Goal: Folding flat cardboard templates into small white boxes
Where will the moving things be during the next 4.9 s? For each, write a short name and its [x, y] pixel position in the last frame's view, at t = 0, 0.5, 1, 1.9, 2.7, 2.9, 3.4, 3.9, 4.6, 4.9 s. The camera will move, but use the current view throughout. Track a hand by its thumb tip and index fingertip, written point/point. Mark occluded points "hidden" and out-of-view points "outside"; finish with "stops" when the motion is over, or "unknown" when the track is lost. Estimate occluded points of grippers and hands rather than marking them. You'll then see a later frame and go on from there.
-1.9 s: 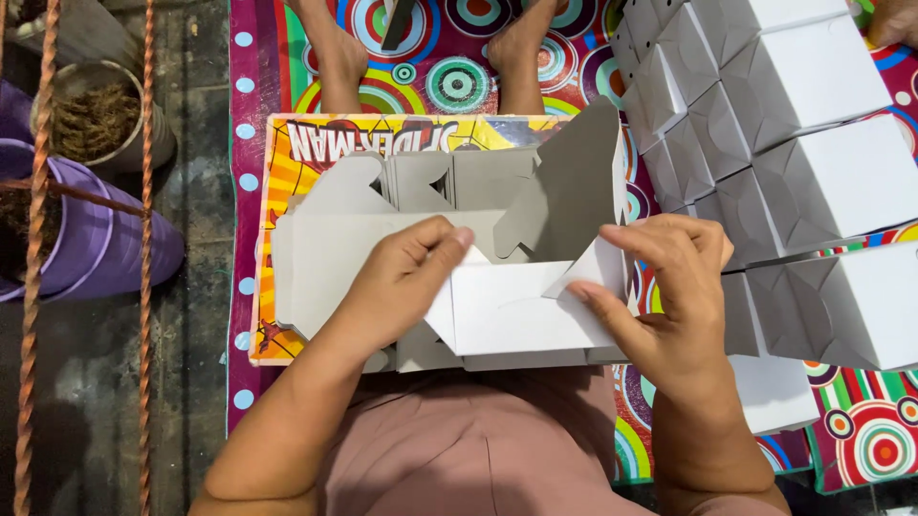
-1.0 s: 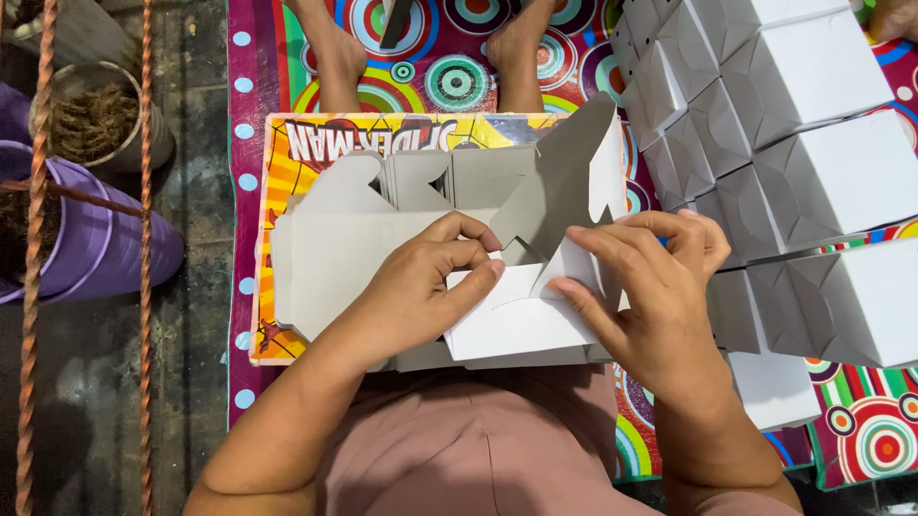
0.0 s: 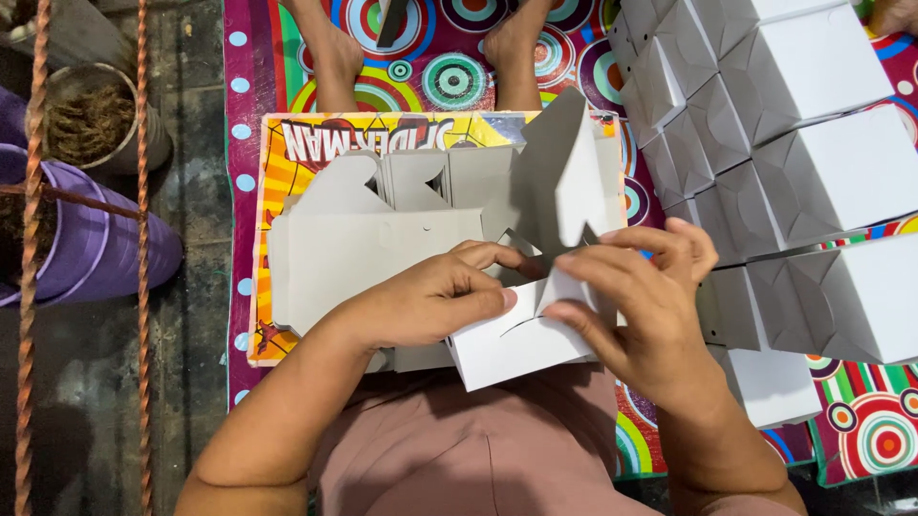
white cardboard folding box: [534, 284] [526, 269] [517, 270] [527, 286] [454, 283] [441, 286] [456, 306] [438, 330] [469, 392] [478, 395]
left hand: [510, 298]/[503, 325] [435, 273]/[450, 258] [426, 282]/[414, 255] [502, 296]/[522, 262] [348, 314]/[451, 273] [337, 311]/[429, 265] [370, 328]/[448, 301] [385, 347]/[466, 312] [481, 447]/[404, 390] [488, 445]/[415, 404]
right hand: [549, 305]/[565, 264] [537, 359]/[569, 259] [520, 349]/[550, 258] [517, 368]/[540, 281] [454, 387]/[510, 349] [584, 361]/[645, 320] [539, 355]/[584, 294] [490, 403]/[541, 371] [544, 387]/[506, 370] [557, 389]/[511, 382]

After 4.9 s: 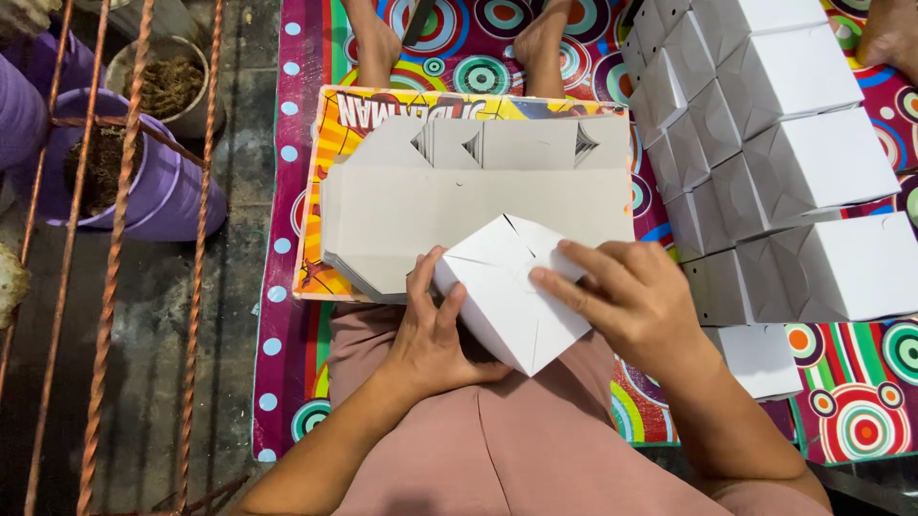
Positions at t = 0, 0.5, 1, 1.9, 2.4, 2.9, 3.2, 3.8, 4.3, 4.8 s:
white cardboard folding box: [512, 292] [517, 303] [525, 303] [507, 290] [525, 244] [524, 248] [531, 247] [498, 232] [793, 289] [917, 418]
left hand: [509, 361]/[464, 286] [514, 363]/[473, 298] [517, 363]/[482, 300] [500, 386]/[434, 245] [509, 337]/[454, 248] [491, 323]/[448, 236] [496, 330]/[459, 248] [473, 272]/[399, 195] [550, 316]/[524, 232] [535, 296]/[533, 272]
right hand: [581, 274]/[543, 273] [587, 291]/[544, 293] [593, 288]/[553, 289] [567, 388]/[557, 253] [502, 338]/[583, 230] [504, 339]/[583, 242] [504, 351]/[579, 243] [531, 324]/[526, 292] [790, 321]/[785, 300] outside

